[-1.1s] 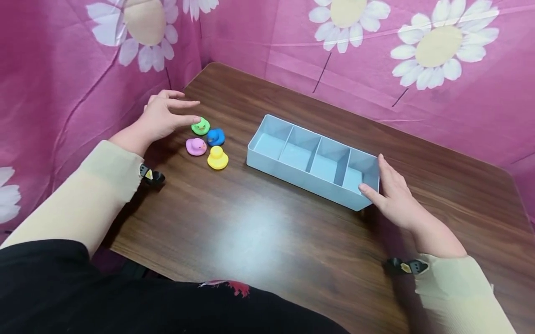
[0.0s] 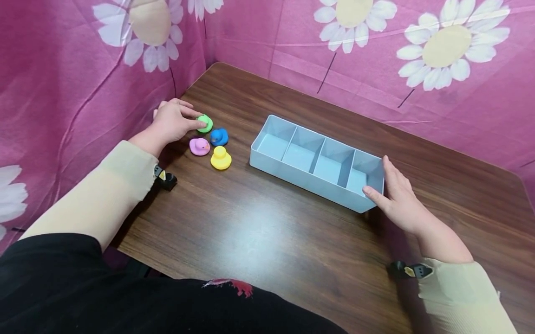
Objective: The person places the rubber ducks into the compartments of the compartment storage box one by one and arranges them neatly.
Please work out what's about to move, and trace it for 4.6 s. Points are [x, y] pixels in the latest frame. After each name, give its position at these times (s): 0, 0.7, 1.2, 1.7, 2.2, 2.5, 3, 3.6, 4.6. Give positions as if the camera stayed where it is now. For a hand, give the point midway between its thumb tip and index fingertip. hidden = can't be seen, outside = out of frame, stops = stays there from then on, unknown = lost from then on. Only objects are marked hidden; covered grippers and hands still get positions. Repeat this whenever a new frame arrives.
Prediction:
green rubber duck: [204, 123] [237, 112] [272, 128] [273, 140] [274, 146] stops
left hand: [206, 117] [239, 106] [276, 122] [279, 136] [281, 142] [281, 143] [281, 144] [276, 132] [199, 133]

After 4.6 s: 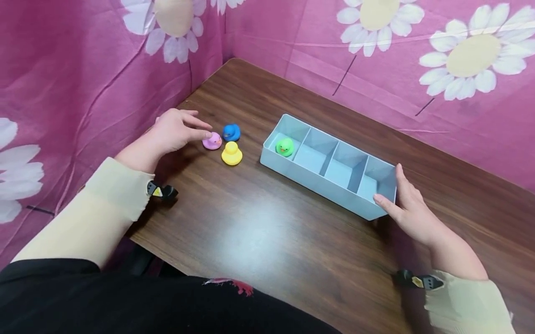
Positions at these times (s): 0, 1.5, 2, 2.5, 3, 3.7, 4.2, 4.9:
pink rubber duck: [212, 141] [214, 132] [236, 119] [275, 122] [306, 135] [319, 147] [315, 155] [313, 160]
left hand: [214, 129] [219, 126] [242, 114] [282, 117] [314, 130] [329, 144] [327, 153] [325, 158]

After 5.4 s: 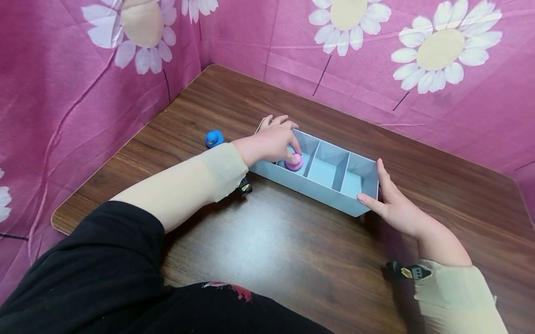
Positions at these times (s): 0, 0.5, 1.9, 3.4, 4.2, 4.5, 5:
blue rubber duck: [214, 139] [214, 139] [213, 139] [238, 115] [304, 125] [324, 144] [336, 161]
left hand: [306, 159] [306, 147] [216, 133] [243, 107] [316, 120] [338, 140] [350, 160]

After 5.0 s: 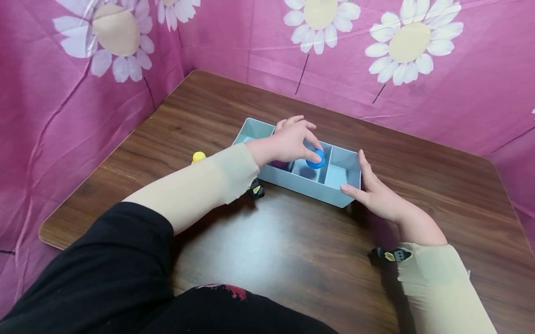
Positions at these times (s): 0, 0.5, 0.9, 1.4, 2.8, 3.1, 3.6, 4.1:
blue rubber duck: [315, 158] [310, 164] [307, 167] stops
yellow rubber duck: [199, 159] [199, 159] [199, 159] [199, 159] [199, 159] [199, 162] [198, 158] [207, 142]
left hand: [329, 156] [324, 162] [322, 164] [319, 166] [203, 141] [201, 152] [200, 150] [210, 132]

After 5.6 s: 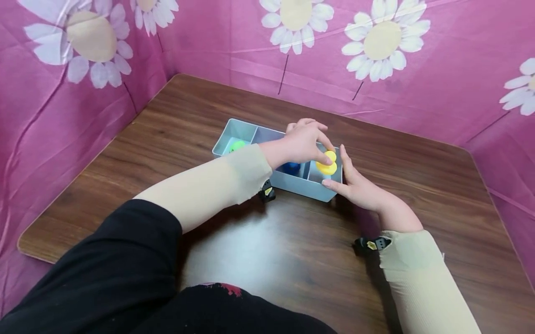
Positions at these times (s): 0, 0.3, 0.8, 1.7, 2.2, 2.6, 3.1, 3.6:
yellow rubber duck: [327, 163] [325, 168] [322, 170] stops
left hand: [341, 157] [340, 162] [337, 166] [334, 169] [331, 167] stops

